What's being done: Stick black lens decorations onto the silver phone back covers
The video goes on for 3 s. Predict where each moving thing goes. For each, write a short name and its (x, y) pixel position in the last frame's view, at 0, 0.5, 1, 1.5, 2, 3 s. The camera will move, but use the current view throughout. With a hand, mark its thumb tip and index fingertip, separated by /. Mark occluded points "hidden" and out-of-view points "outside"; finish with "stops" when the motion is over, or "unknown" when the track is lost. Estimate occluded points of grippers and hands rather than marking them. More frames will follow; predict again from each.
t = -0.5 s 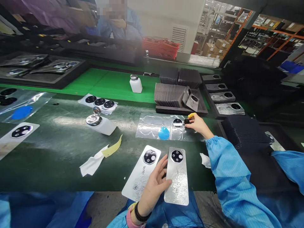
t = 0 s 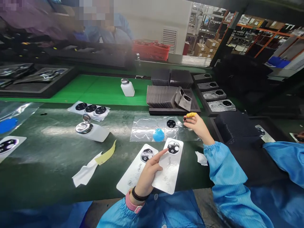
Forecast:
black round lens decoration: (187, 119) (181, 164) (178, 178) (178, 180) (193, 175) (206, 162)
silver phone back cover: (169, 165) (176, 185) (170, 185) (169, 186) (173, 193) (176, 200)
left hand: (162, 170)/(169, 150) (172, 182)/(177, 179) (172, 181)/(174, 185) (171, 182)/(170, 189) (173, 189)/(167, 170) (175, 200)/(166, 172)
right hand: (182, 123)/(187, 117) (179, 170)/(184, 152) (179, 185)/(174, 164) (186, 178)/(186, 169) (195, 168)/(199, 167) (204, 157)/(206, 155)

